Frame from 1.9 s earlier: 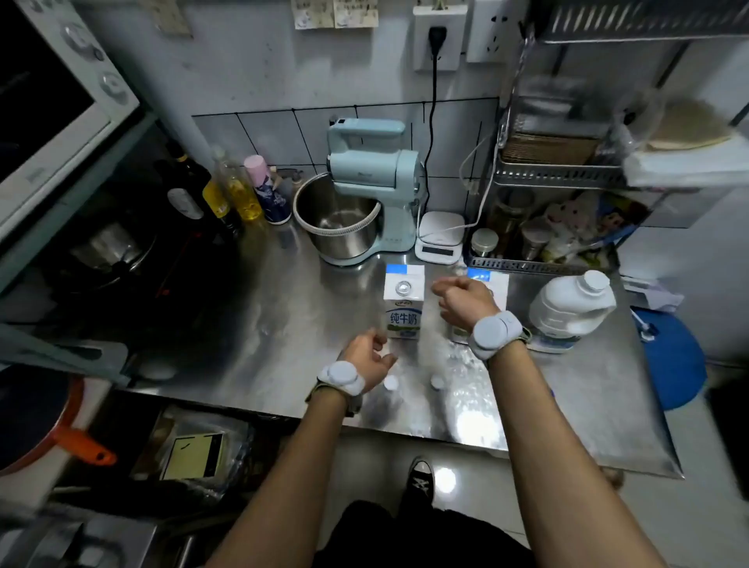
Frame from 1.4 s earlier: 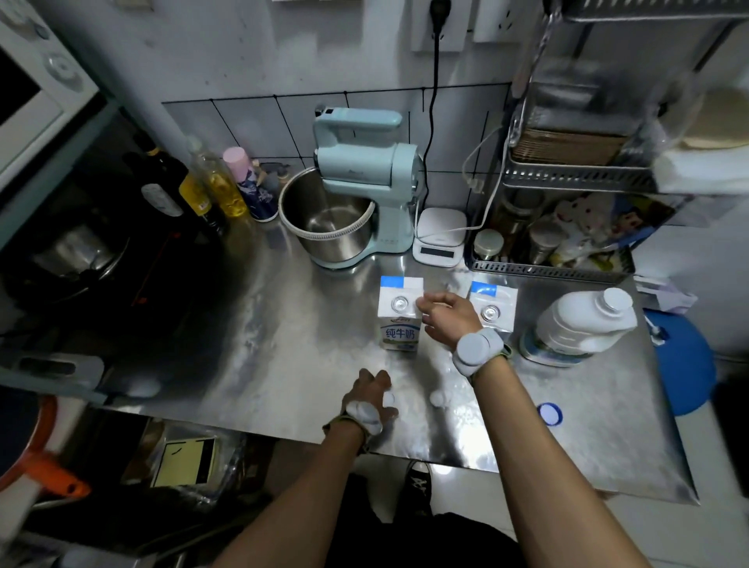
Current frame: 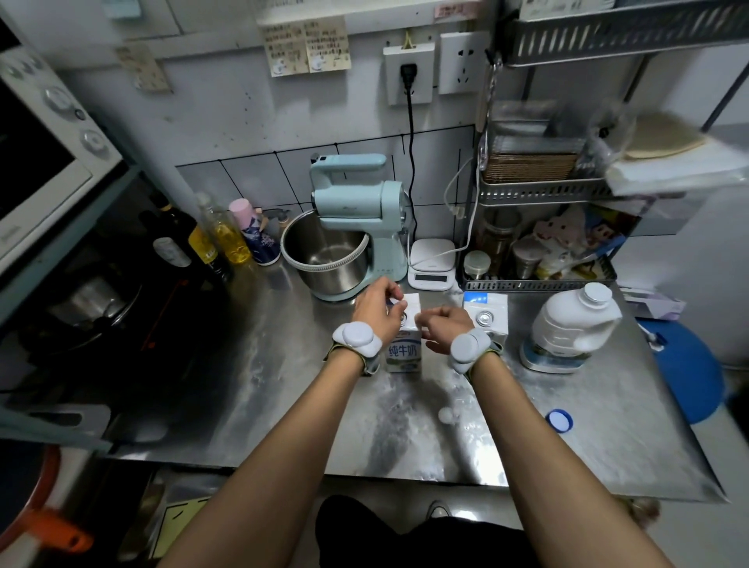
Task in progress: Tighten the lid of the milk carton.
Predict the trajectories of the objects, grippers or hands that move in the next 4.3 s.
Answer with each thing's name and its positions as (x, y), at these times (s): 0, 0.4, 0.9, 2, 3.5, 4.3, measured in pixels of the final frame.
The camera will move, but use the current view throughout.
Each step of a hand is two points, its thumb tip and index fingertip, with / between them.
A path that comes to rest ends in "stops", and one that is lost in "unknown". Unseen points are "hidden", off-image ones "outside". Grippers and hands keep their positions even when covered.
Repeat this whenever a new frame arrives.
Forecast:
white carton screw cap: (394, 302) (401, 313) (400, 317) stops
white carton screw cap: (446, 415) (446, 415) (446, 415) (446, 415) hidden (459, 397)
left hand: (402, 304)/(397, 300) (407, 321)/(403, 300) (408, 326)/(400, 308) (409, 325)/(395, 310) (461, 408)/(457, 388) (463, 404)/(461, 387)
right hand: (417, 319)/(422, 315) (419, 320)/(423, 317) (419, 319)/(421, 317) (417, 319)/(420, 318) (513, 296)/(513, 296) (501, 317)/(507, 315)

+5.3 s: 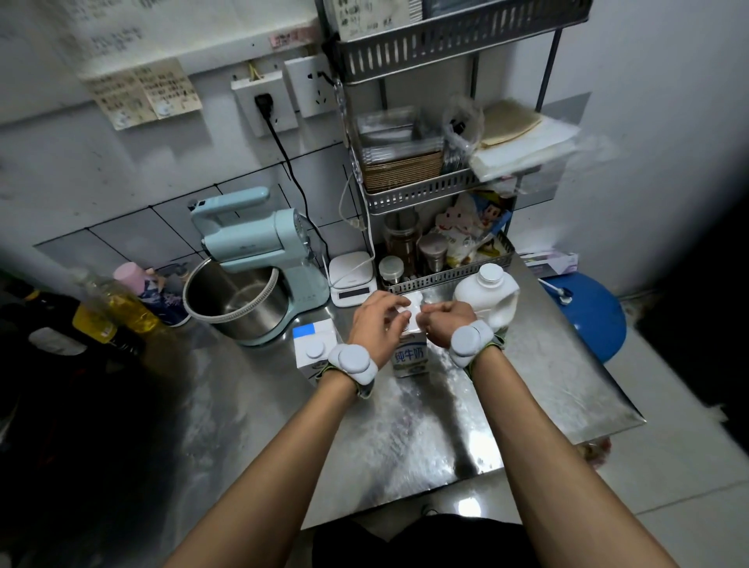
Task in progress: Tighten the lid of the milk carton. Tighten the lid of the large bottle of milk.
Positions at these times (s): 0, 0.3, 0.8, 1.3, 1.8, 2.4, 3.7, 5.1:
blue bottle cap: (495, 397) (495, 397) (495, 397) (495, 397) (495, 397) (495, 397) (495, 397) (502, 339)
left hand: (406, 311)/(406, 300) (406, 325)/(401, 310) (396, 327)/(408, 309) (398, 330)/(404, 312) (402, 329)/(402, 312) (407, 325)/(397, 310) (458, 377)/(453, 356) (508, 341)/(503, 327)
right hand: (418, 322)/(420, 315) (420, 321)/(420, 314) (418, 318)/(421, 313) (417, 318)/(420, 314) (419, 318)/(420, 312) (419, 317)/(419, 311) (497, 354)/(498, 345) (511, 296)/(513, 285)

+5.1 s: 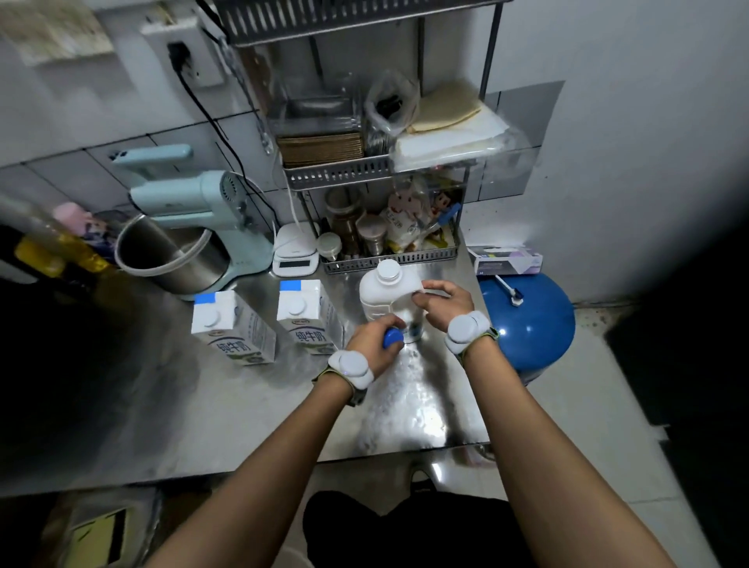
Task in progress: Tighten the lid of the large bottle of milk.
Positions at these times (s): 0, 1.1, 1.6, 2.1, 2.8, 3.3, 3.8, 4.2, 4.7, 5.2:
blue bottle cap: (393, 337) (389, 268) (390, 266) stops
left hand: (399, 340)/(400, 325) (402, 274)/(388, 252) (393, 278)/(396, 254) (400, 274)/(391, 255) (401, 273)/(390, 254) (404, 271)/(387, 254) (403, 273)/(386, 256) (405, 274)/(386, 253) (401, 273)/(390, 253) (393, 271)/(387, 254)

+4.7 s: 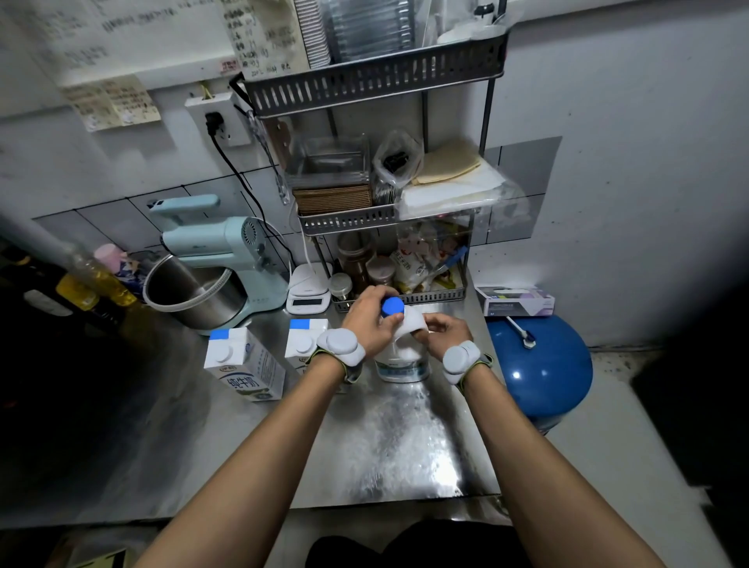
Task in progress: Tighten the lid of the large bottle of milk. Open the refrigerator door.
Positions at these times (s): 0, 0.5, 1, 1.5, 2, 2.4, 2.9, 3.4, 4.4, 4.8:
large white milk bottle: (401, 343) (401, 342) (400, 341) (400, 343) (400, 342) (400, 338) (392, 335) (377, 323) hidden hidden
left hand: (404, 315)/(395, 295) (397, 313)/(391, 296) (402, 311)/(391, 298) (408, 317)/(394, 287) (400, 315)/(397, 292) (407, 311)/(394, 297) (407, 305)/(396, 291) (511, 298)/(512, 293) outside outside
right hand: (415, 335)/(416, 321) (413, 336)/(414, 320) (414, 338)/(413, 320) (417, 331)/(416, 317) (416, 332)/(417, 317) (417, 330)/(417, 318) (419, 340)/(424, 321) (564, 361)/(567, 357) outside unknown

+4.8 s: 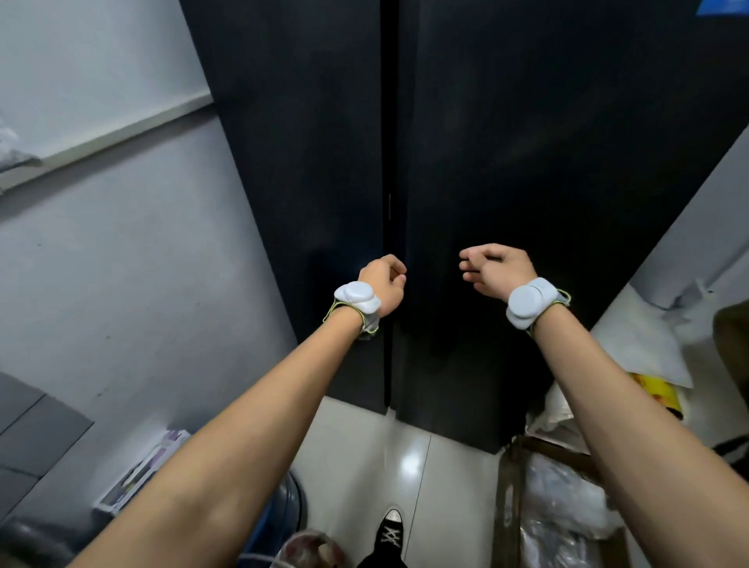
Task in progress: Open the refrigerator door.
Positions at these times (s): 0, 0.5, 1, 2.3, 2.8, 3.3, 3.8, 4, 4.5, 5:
black refrigerator door: (538, 187) (538, 187) (540, 187) (537, 193) (536, 220) (530, 290) (671, 403) (729, 436) outside outside
left hand: (400, 277)/(401, 273) (412, 236)/(398, 219) (415, 229)/(414, 221) (411, 289)/(413, 285) (389, 351)/(390, 354) (437, 374)/(436, 357) (515, 437)/(508, 428) (544, 459)/(538, 448) (568, 483)/(564, 469) (422, 468)/(425, 465)
right hand: (472, 252)/(460, 255) (447, 200)/(445, 208) (445, 188)/(440, 211) (449, 243)/(453, 264) (445, 345)/(489, 338) (494, 411)/(521, 406) (582, 462)/(599, 456) (620, 486)/(632, 476) (660, 537)/(659, 529) (506, 531)/(501, 515)

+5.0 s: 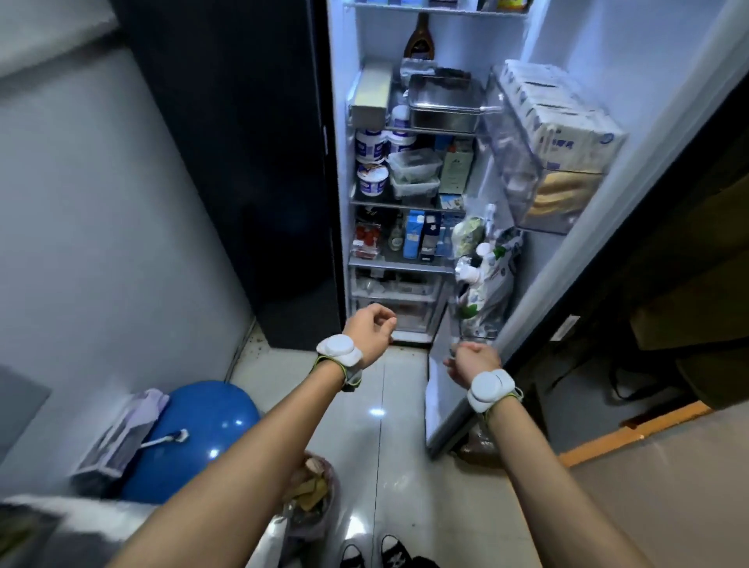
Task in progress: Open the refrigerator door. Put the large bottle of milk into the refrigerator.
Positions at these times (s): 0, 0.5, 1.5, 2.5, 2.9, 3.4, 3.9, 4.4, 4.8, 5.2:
blue bottle cap: hidden outside outside outside (134, 475) (292, 273) (329, 145) (337, 10) outside outside
large white milk bottle: hidden outside outside outside (184, 493) (308, 318) (333, 209) (336, 82) outside outside
left hand: (393, 321)/(394, 321) (242, 405)/(239, 402) outside outside (183, 516)/(137, 492) (309, 325)/(278, 306) (334, 197)/(309, 180) (333, 68)/(316, 53) outside outside
right hand: (456, 352)/(451, 345) (313, 378)/(308, 377) outside outside (186, 472)/(197, 462) (320, 290)/(323, 291) (350, 168)/(352, 176) (354, 43)/(358, 55) outside outside

